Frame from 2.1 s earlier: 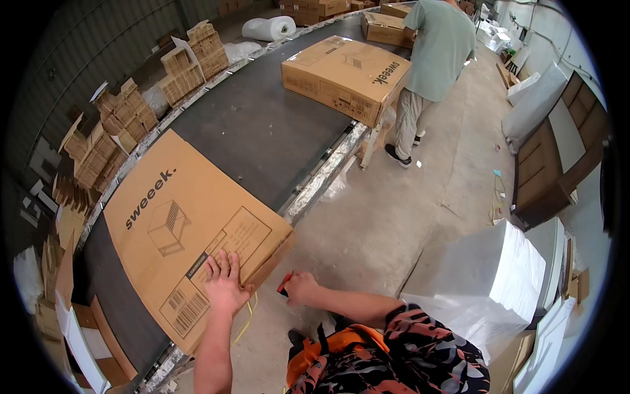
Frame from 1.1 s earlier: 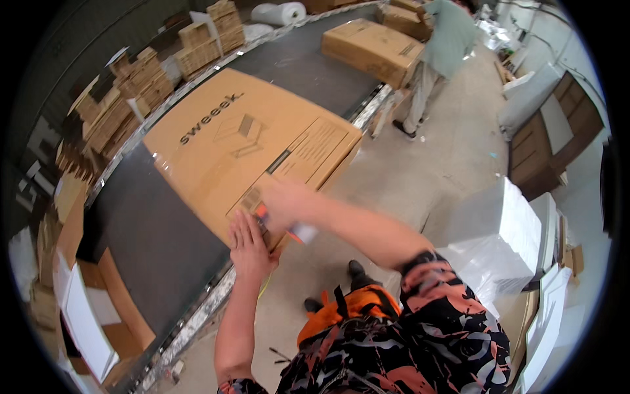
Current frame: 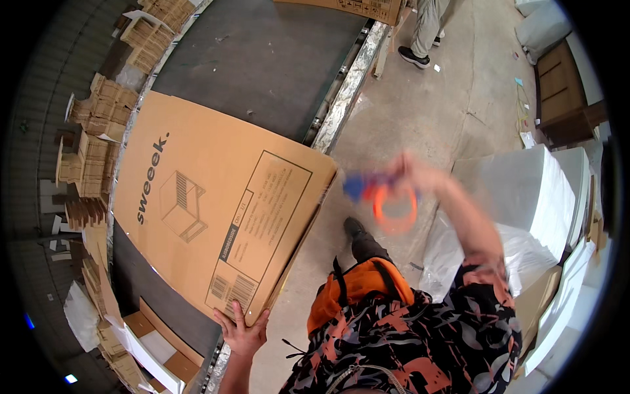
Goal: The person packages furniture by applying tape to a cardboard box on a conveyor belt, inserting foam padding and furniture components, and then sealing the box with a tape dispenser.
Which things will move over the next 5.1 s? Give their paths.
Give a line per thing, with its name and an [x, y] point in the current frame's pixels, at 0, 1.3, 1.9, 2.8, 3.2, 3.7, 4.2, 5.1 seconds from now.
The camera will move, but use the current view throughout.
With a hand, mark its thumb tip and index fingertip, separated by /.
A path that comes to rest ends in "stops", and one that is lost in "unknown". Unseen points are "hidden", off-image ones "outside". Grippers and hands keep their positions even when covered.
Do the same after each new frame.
large sweeek cardboard box: [217, 207] [220, 212] [213, 218] [216, 201] [234, 195] [228, 183] [212, 160] [253, 111]
blue and orange tape dispenser: [382, 197] [265, 342] [282, 317] [326, 270] [243, 286] [349, 274] [390, 210] [341, 206]
nearly used-up tape roll: [396, 208] [259, 352] [280, 325] [322, 279] [332, 283] [345, 287] [385, 224] [386, 181]
left hand: [262, 320]/[266, 309] [270, 303]/[273, 283] [251, 304]/[272, 291] [269, 299]/[285, 280] [273, 300]/[287, 276] [261, 302]/[270, 275] [366, 131]/[351, 96] [359, 145]/[341, 142]
right hand: [393, 195]/[379, 192] [265, 351]/[274, 330] [285, 322]/[287, 303] [327, 281]/[329, 259] [243, 292]/[248, 282] [349, 280]/[356, 262] [392, 217]/[398, 199] [354, 211]/[334, 200]

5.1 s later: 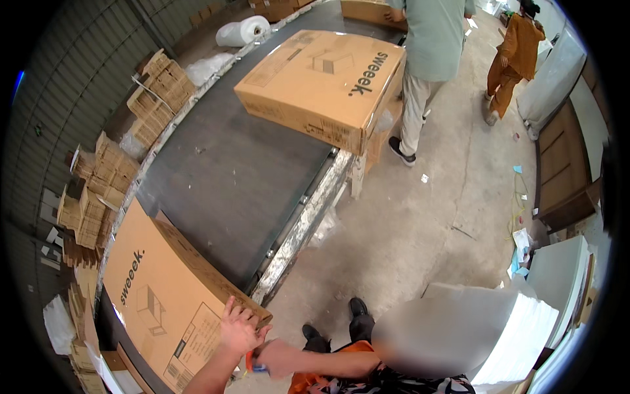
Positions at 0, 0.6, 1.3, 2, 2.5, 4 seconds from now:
large sweeek cardboard box: [172, 310] [166, 304] [161, 311] [129, 307] [141, 292] [193, 335]
blue and orange tape dispenser: [256, 362] [297, 318] [309, 267] [154, 372] [120, 295] [158, 308]
nearly used-up tape roll: [307, 344] [304, 326] [303, 291] [161, 382] [118, 306] [148, 315]
left hand: [270, 328]/[258, 321] [277, 322]/[262, 302] [219, 370]/[197, 365] [91, 359]/[84, 352] [155, 332]/[145, 329] [185, 387]/[188, 388]
right hand: [265, 369]/[253, 355] [298, 320]/[278, 311] [305, 296]/[287, 269] [155, 377]/[142, 362] [120, 297]/[128, 280] [222, 328]/[233, 295]

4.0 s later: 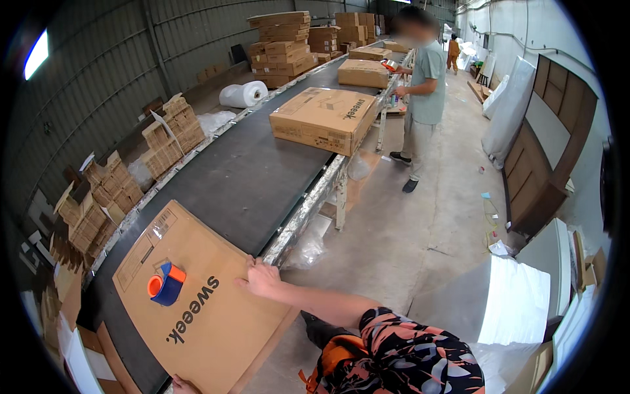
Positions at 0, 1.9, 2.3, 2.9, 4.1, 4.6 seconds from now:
large sweeek cardboard box: [202, 300] [176, 277] [185, 254] [192, 260] [188, 250] [191, 239]
blue and orange tape dispenser: [167, 284] [167, 284] [190, 247] [232, 208] [289, 275] [185, 281]
nearly used-up tape roll: [156, 287] [156, 287] [191, 256] [228, 218] [299, 286] [192, 282]
left hand: [173, 372]/[174, 378] [221, 297]/[206, 274] [230, 273]/[221, 256] [236, 278]/[223, 254] [224, 302]/[199, 277] [214, 318]/[177, 289]
right hand: [237, 281]/[251, 254] [185, 251]/[192, 239] [188, 244]/[188, 237] [243, 208]/[239, 191] [296, 274]/[285, 260] [178, 279]/[183, 268]

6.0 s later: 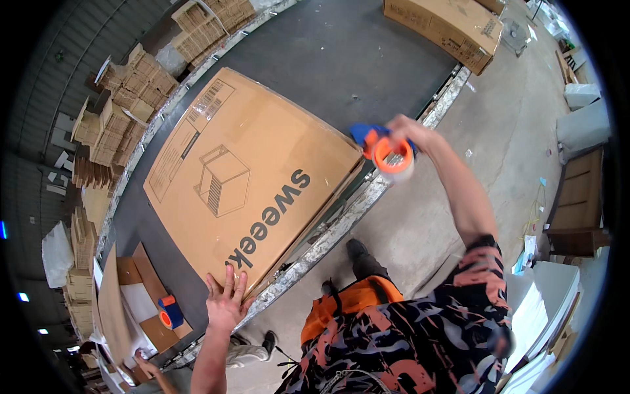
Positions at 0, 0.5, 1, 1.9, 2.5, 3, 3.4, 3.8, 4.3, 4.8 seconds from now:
blue and orange tape dispenser: [382, 148] [320, 258] [279, 289] [245, 324] [277, 294] [312, 337] [397, 324] [448, 279] [518, 191] [509, 96]
nearly used-up tape roll: [394, 160] [315, 267] [273, 302] [243, 335] [280, 306] [315, 345] [387, 332] [435, 289] [512, 196] [552, 161]
left hand: [253, 303]/[242, 276] [320, 223]/[330, 206] [315, 227]/[309, 211] [243, 288]/[232, 286] [250, 297]/[244, 305] [266, 329]/[259, 335] [367, 322]/[377, 313] [435, 282]/[441, 273] [510, 183]/[509, 189] [509, 97]/[509, 96]
right hand: [398, 145]/[387, 145] [326, 252]/[327, 224] [282, 296]/[295, 269] [247, 333]/[253, 311] [275, 298]/[282, 273] [317, 337]/[313, 319] [394, 335]/[411, 307] [453, 293]/[470, 265] [513, 203]/[528, 200] [556, 171]/[552, 160]

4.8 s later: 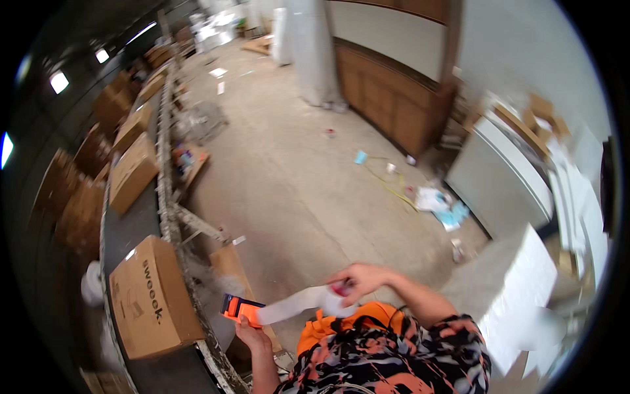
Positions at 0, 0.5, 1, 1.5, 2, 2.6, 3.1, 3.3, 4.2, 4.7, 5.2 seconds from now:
blue and orange tape dispenser: [243, 311] [248, 227] [225, 152] [205, 134] [209, 100] [220, 116] [222, 129] [221, 129] [218, 130] [205, 106] [200, 109]
full clear tape roll: hidden hidden hidden hidden hidden hidden [155, 150] [156, 150] [166, 150] [197, 108] [202, 100]
left hand: [244, 314]/[244, 310] [241, 226]/[244, 224] [217, 156]/[220, 157] [195, 137]/[199, 137] [201, 104]/[206, 103] [195, 136]/[194, 140] [165, 155]/[160, 154] [158, 153]/[154, 153] [170, 155]/[168, 153] [205, 106]/[202, 109] [209, 99]/[204, 100]
right hand: [354, 306]/[338, 286] [382, 190]/[375, 191] [308, 137]/[308, 139] [224, 117]/[226, 121] [210, 96]/[210, 101] [219, 114]/[222, 116] [221, 127]/[224, 129] [220, 128]/[223, 129] [216, 127]/[221, 129] [204, 105]/[206, 106] [198, 107]/[197, 112]

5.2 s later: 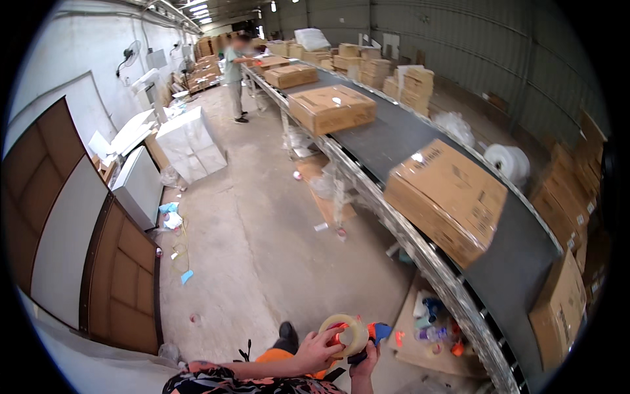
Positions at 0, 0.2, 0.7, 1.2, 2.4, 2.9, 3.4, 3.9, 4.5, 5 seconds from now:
blue and orange tape dispenser: [364, 340] [319, 294] [272, 215] [244, 156] [238, 94] [235, 96] [229, 97] [232, 91] [235, 91] [226, 87]
full clear tape roll: [343, 336] [300, 291] [260, 206] [237, 153] [232, 90] hidden hidden hidden hidden hidden
left hand: [335, 357]/[343, 347] [299, 316]/[306, 302] [255, 226]/[254, 212] [231, 159]/[232, 159] [228, 96]/[227, 96] [231, 98]/[234, 98] [226, 101]/[226, 100] [227, 93]/[227, 93] [231, 93]/[231, 93] [222, 89]/[222, 89]
right hand: [371, 342]/[372, 333] [329, 302]/[333, 292] [267, 219]/[279, 211] [243, 159]/[251, 151] [239, 97]/[241, 89] [237, 98]/[235, 90] [231, 98]/[228, 91] [234, 92]/[232, 86] [235, 92]/[233, 87] [225, 88]/[225, 83]

